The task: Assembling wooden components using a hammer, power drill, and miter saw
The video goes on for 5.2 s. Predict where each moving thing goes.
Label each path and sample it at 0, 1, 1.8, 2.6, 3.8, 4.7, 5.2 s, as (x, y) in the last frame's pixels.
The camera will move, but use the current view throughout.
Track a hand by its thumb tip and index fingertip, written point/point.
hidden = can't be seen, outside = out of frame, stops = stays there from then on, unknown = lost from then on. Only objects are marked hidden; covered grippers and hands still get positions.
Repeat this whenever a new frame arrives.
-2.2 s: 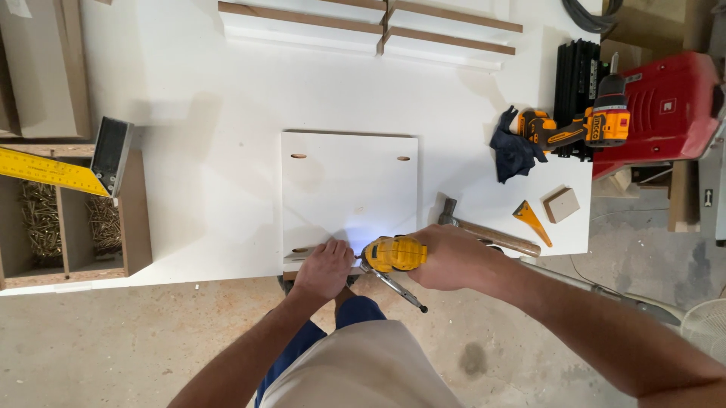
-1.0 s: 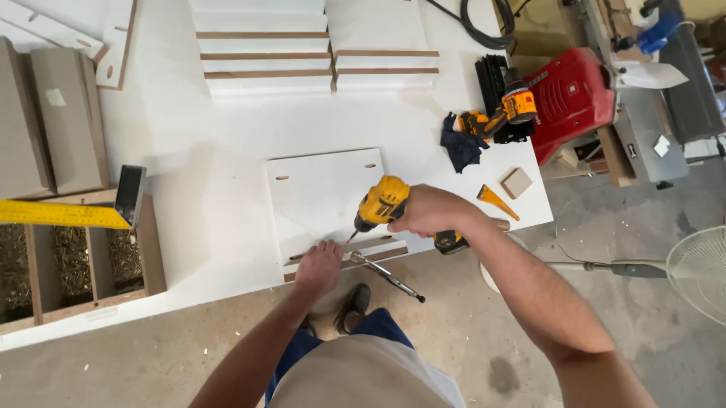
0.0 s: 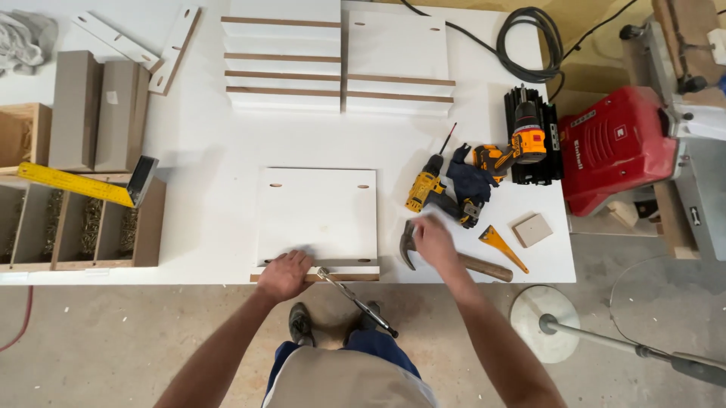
metal locking C-clamp: (356, 300) (352, 297) (396, 332) (470, 227) (487, 216) (489, 229) (489, 229)
plain white spacer strip with brown edge: (318, 277) (318, 277) (318, 274) (301, 294) (213, 226) (209, 218) (209, 218)
left hand: (311, 285)/(307, 266) (310, 285)/(307, 265) (316, 290)/(321, 257) (300, 307)/(302, 297) (216, 229)/(205, 222) (268, 231)/(260, 229) (259, 221)/(255, 212)
right hand: (416, 230)/(411, 224) (366, 308)/(363, 301) (416, 357)/(402, 345) (458, 242)/(483, 231) (485, 236)/(506, 222) (364, 232)/(382, 228) (375, 224)/(366, 217)

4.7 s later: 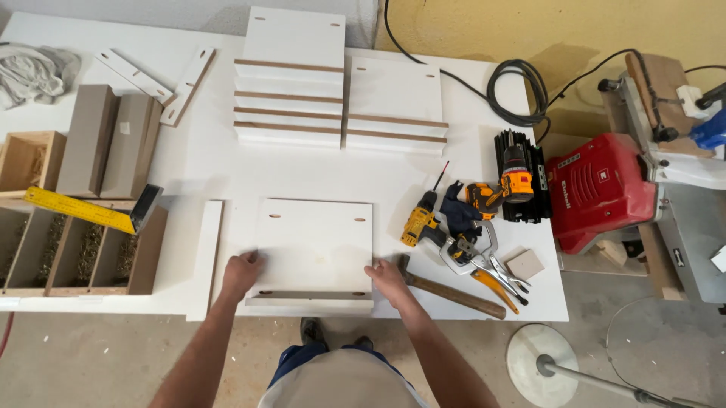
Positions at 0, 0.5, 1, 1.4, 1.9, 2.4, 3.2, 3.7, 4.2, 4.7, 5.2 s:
white panel with attached rail: (315, 252) (313, 237) (411, 69) (409, 62) (401, 75) (398, 81) stops
white rail with pocket holes: (134, 76) (134, 76) (134, 76) (134, 76) (134, 76) (134, 76) (134, 76) (134, 76) (120, 58) (166, 89) (161, 249)
left hand: (266, 259)/(258, 257) (258, 248)/(255, 240) (366, 59)/(352, 69) (384, 48)/(365, 58) (384, 57)/(367, 70) (385, 62)/(365, 76) (359, 99)/(356, 101) (176, 91)/(158, 86) (149, 76)/(122, 66) (187, 146)/(160, 124) (177, 282)/(163, 269)
right hand: (360, 263)/(378, 259) (372, 255)/(363, 248) (473, 86)/(480, 78) (457, 77)/(460, 70) (445, 90)/(446, 85) (442, 98)/(441, 95) (383, 57)/(385, 65) (283, 203)/(295, 208) (273, 193)/(286, 199) (281, 210)/(295, 213) (298, 280)/(303, 293)

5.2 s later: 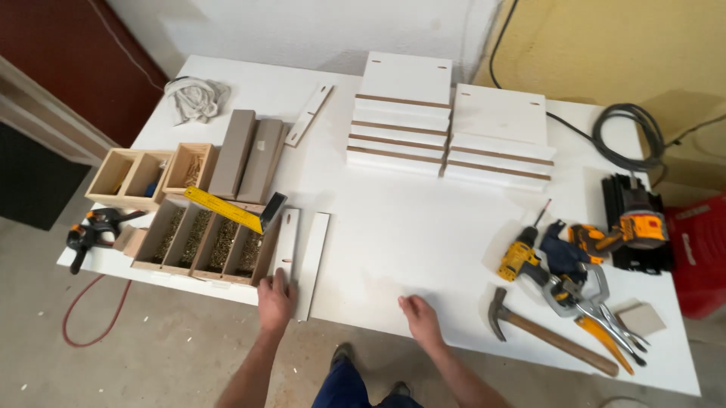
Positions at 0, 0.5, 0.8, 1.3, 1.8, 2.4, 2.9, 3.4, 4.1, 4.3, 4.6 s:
left hand: (290, 284)/(282, 270) (340, 311)/(339, 311) outside outside unknown
right hand: (403, 299)/(403, 313) outside outside outside unknown

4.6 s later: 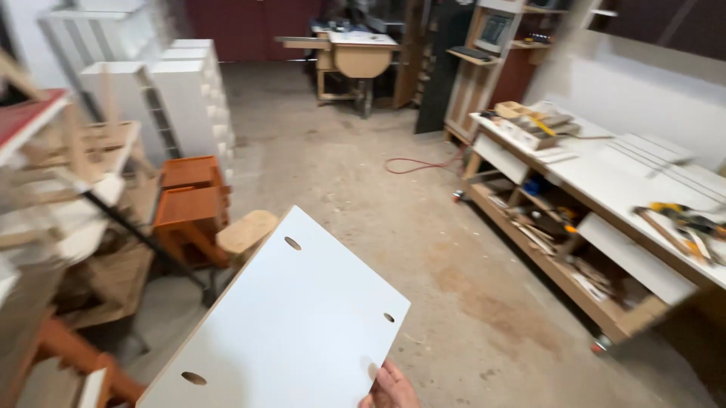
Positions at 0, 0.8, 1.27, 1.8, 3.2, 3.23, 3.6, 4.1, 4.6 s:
plain white spacer strip with brown edge: hidden (559, 155) (559, 155) (559, 155) (559, 155) (559, 155) (559, 155) (566, 151) (608, 158)
white square panel with pocket holes: (284, 329) (521, 195) (554, 171) (600, 145) (626, 139) (626, 138) (626, 132) (635, 121) (635, 121)
right hand: (369, 370)/(372, 349) (552, 239)/(549, 246) (566, 222)/(567, 227) (607, 182)/(610, 186) (609, 198)/(617, 190) (609, 198)/(616, 190) (609, 198)/(617, 190) (617, 187)/(618, 186) (612, 181)/(626, 176)

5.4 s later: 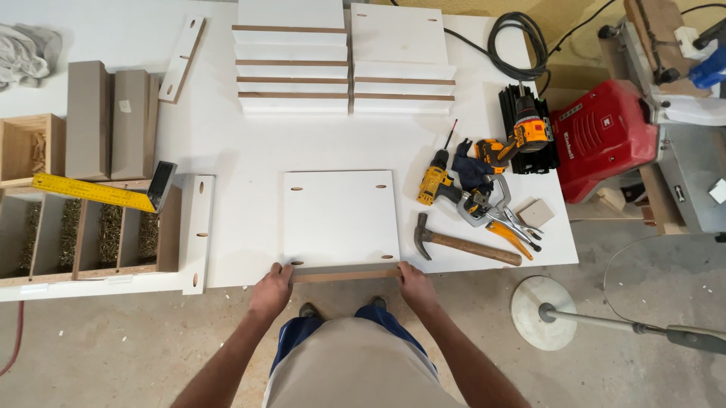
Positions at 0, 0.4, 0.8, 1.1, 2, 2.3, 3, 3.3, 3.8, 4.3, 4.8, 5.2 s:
white rail with pocket holes: (198, 233) (198, 233) (203, 230) (208, 223) (332, 242) (337, 220) (311, 285) (343, 248) (339, 248) (340, 256) stops
left hand: (287, 282)/(288, 275) (286, 281)/(284, 277) (232, 251)/(215, 243) (207, 244)/(191, 231) (263, 199)/(249, 184) (267, 205)/(265, 202) (357, 269)/(355, 277) (317, 237)/(317, 260) (293, 255)/(289, 245) (297, 257)/(282, 252) (286, 260)/(280, 270) (286, 261)/(277, 268)
right hand: (397, 277)/(400, 269) (398, 276)/(401, 272) (419, 276)/(419, 262) (419, 262)/(422, 255) (378, 263)/(366, 253) (399, 240)/(394, 226) (364, 261)/(365, 242) (393, 239)/(394, 232) (384, 251)/(383, 240) (388, 250)/(397, 247) (392, 253)/(401, 260) (393, 254)/(401, 261)

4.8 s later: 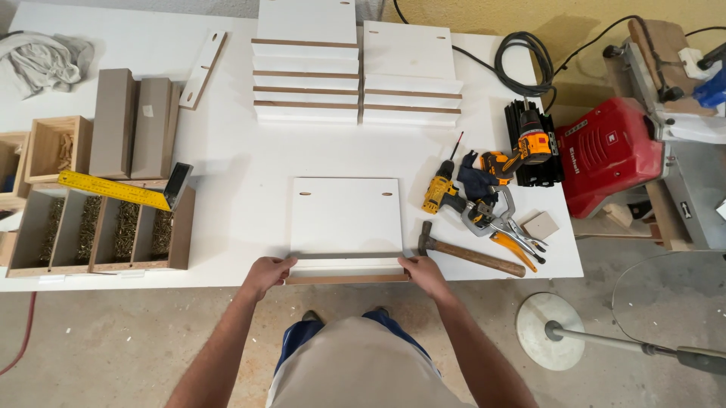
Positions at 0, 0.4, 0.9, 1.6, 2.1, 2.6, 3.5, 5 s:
left hand: (294, 259)/(287, 270) (294, 260)/(285, 267) (295, 261)/(285, 267) (297, 262)/(285, 268) (294, 260)/(286, 276) (295, 289)/(286, 277) (297, 289)/(287, 278) (291, 257)/(285, 259)
right hand: (397, 256)/(406, 264) (399, 257)/(406, 265) (398, 256)/(406, 264) (397, 256)/(405, 263) (399, 259)/(406, 271) (396, 285)/(406, 276) (396, 284)/(407, 274) (407, 254)/(405, 251)

